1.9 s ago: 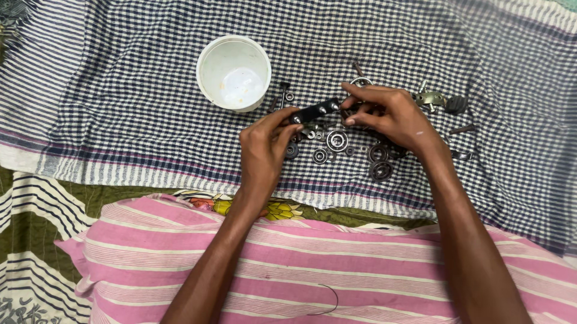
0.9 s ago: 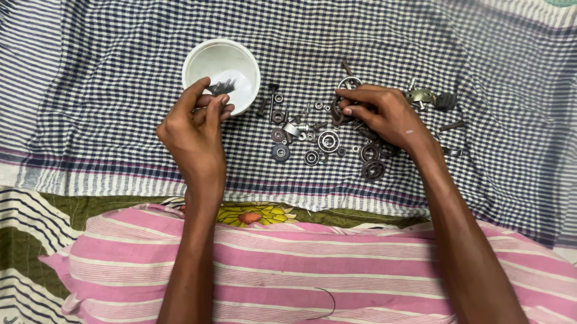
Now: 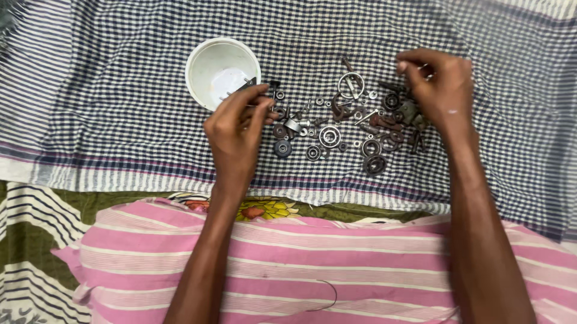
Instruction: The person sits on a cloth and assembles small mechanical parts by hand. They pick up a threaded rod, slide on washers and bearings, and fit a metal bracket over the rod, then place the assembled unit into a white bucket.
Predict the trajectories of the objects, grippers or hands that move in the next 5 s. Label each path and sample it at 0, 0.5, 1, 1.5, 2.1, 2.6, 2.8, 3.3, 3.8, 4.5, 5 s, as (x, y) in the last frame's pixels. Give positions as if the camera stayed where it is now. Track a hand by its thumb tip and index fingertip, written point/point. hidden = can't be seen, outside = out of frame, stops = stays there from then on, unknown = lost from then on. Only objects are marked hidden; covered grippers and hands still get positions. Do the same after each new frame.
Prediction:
curved dark metal bracket: (338, 108) (338, 108) (338, 108) (339, 111) (344, 107) (355, 100) (353, 89) (369, 72) (358, 98) (343, 111) (347, 104)
left hand: (265, 99)/(266, 84) (288, 120)/(288, 107) (296, 125)/(294, 115) (292, 126)/(294, 118) (293, 126)/(295, 118) (293, 127)/(295, 120) stops
right hand: (403, 62)/(400, 57) (423, 107)/(424, 97) (354, 130)/(340, 112) (350, 122)/(345, 121) (347, 120)/(354, 117) (361, 94)/(373, 115) (362, 97)/(363, 111) (382, 84)/(367, 93) (362, 108)/(366, 111) (348, 120)/(353, 119) (358, 110)/(354, 124)

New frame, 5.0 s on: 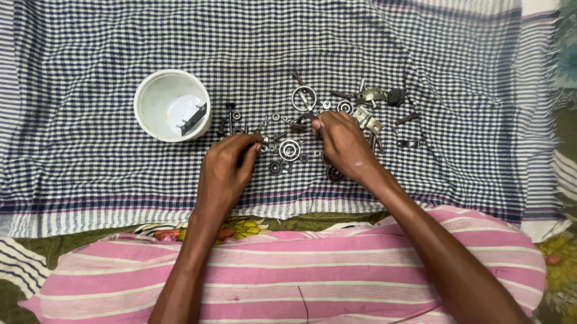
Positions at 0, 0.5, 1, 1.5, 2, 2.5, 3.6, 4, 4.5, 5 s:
curved dark metal bracket: (306, 117) (293, 117) (292, 114) (282, 137) (260, 147) (153, 100) (174, 106) (153, 104) (169, 111) (169, 111)
small white plastic bucket: (172, 106) (172, 106) (172, 106) (172, 106) (172, 106) (172, 106) (172, 106) (172, 106) (162, 99) (164, 101)
left hand: (257, 147)/(259, 140) (257, 144)/(259, 136) (257, 144)/(258, 131) (276, 162)/(279, 136) (251, 138)/(254, 135) (156, 118)/(158, 109) (172, 118)/(168, 99) (173, 119)/(143, 94) (174, 121)/(137, 94) (204, 125)/(194, 99)
right hand: (319, 121)/(319, 134) (308, 117)/(306, 137) (306, 120)/(300, 130) (294, 142)/(290, 156) (293, 139)/(284, 146) (299, 136)/(295, 137) (358, 88)/(355, 88) (344, 116)/(337, 113) (345, 118)/(340, 112) (329, 147)/(333, 127)

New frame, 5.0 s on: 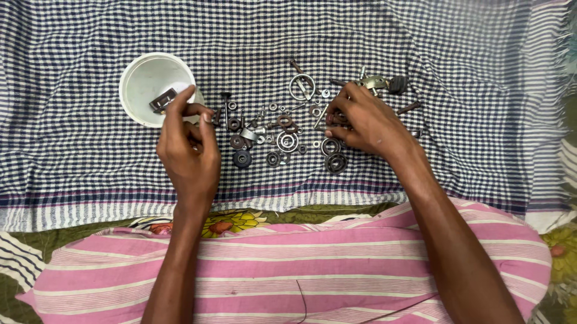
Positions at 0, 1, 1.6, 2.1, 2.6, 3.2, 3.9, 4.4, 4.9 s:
large rusty threaded bolt: (337, 119) (275, 129) (234, 132) (235, 140) (232, 133) (240, 132) (262, 142) (267, 147) (266, 148)
rusty washer: hidden hidden hidden hidden hidden (351, 99) (280, 150) (279, 144) (278, 143)
left hand: (202, 114)/(191, 86) (272, 143)/(278, 116) (243, 128)/(244, 129) (232, 122)/(243, 109) (222, 120)/(236, 107) (232, 125)/(238, 110) (253, 135)/(246, 127) (258, 138)/(249, 127) (256, 140)/(255, 132)
right hand: (331, 138)/(334, 117) (341, 74)/(337, 73) (354, 106)/(348, 97) (365, 139)/(345, 128) (365, 113)/(351, 110) (358, 107)/(349, 102) (282, 144)/(276, 136) (285, 138)/(277, 132) (286, 136)/(280, 131)

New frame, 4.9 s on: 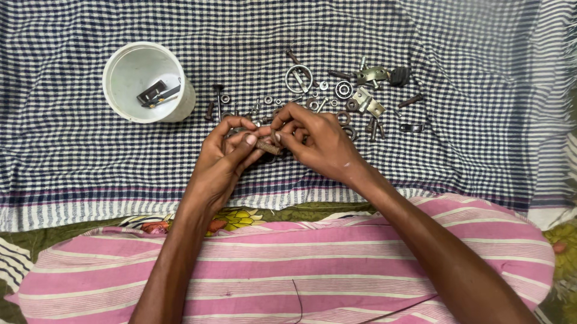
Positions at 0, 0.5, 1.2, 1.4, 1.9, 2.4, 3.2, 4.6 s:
large rusty threaded bolt: (264, 145) (253, 144) (260, 147) (260, 146) (262, 146) (251, 154) (253, 143) (272, 142)
rusty washer: (277, 140) (270, 140) (274, 147) (273, 146) (263, 146) (250, 149) (253, 143) (272, 143)
dark metal ring washer: (349, 133) (349, 133) (349, 133) (349, 133) (349, 133) (349, 133) (325, 121) (285, 143)
left hand: (254, 136)/(253, 128) (242, 128)/(247, 130) (251, 131)/(257, 137) (249, 129)/(256, 134) (249, 130)/(259, 138) (243, 127)/(260, 139) (245, 130)/(259, 136) (261, 138)/(273, 130)
right hand: (285, 133)/(279, 128) (278, 138)/(275, 130) (278, 142)/(274, 137) (276, 143)/(276, 142) (272, 142)/(274, 148) (325, 76)/(324, 83) (331, 124)/(338, 123) (284, 138)/(278, 139)

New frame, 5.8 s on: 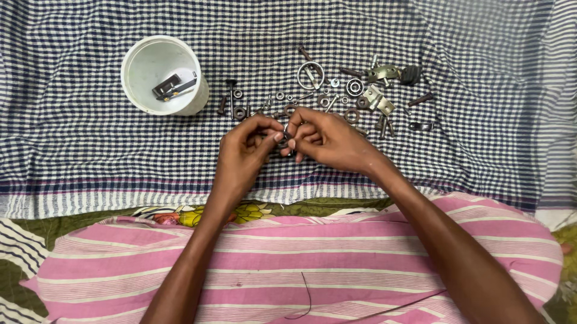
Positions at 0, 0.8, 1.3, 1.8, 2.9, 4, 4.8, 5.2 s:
dark metal ring washer: (282, 139) (279, 138) (265, 129) (267, 94) (270, 87) (272, 88) stops
silver linchpin with ring: (310, 76) (310, 76) (310, 76) (308, 94) (288, 80) (280, 85) (278, 80) (283, 79)
left hand: (281, 138)/(282, 132) (276, 135)/(278, 130) (263, 131)/(267, 123) (264, 101)/(268, 77) (267, 98)/(270, 83) (269, 87)/(268, 82) (269, 87)/(269, 79) (273, 85)/(273, 82)
right hand: (296, 141)/(292, 139) (305, 117)/(300, 115) (302, 111)/(298, 107) (322, 85)/(319, 82) (297, 88)/(282, 62) (301, 89)/(279, 72) (294, 88)/(280, 71) (299, 85)/(293, 78)

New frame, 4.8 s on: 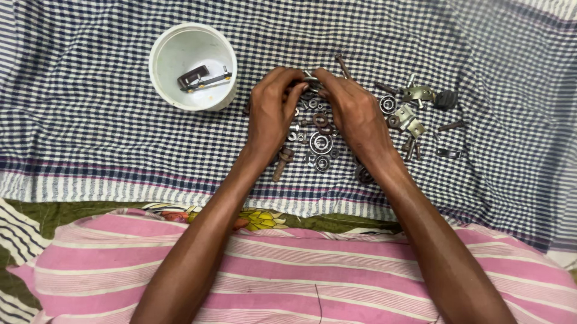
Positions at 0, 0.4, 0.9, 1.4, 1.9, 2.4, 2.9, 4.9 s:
right hand: (326, 89)/(316, 71) (332, 86)/(326, 79) (327, 86)/(326, 83) (328, 85)/(325, 81) (326, 85)/(325, 80) (325, 86)/(324, 82) (324, 92)/(323, 87) unknown

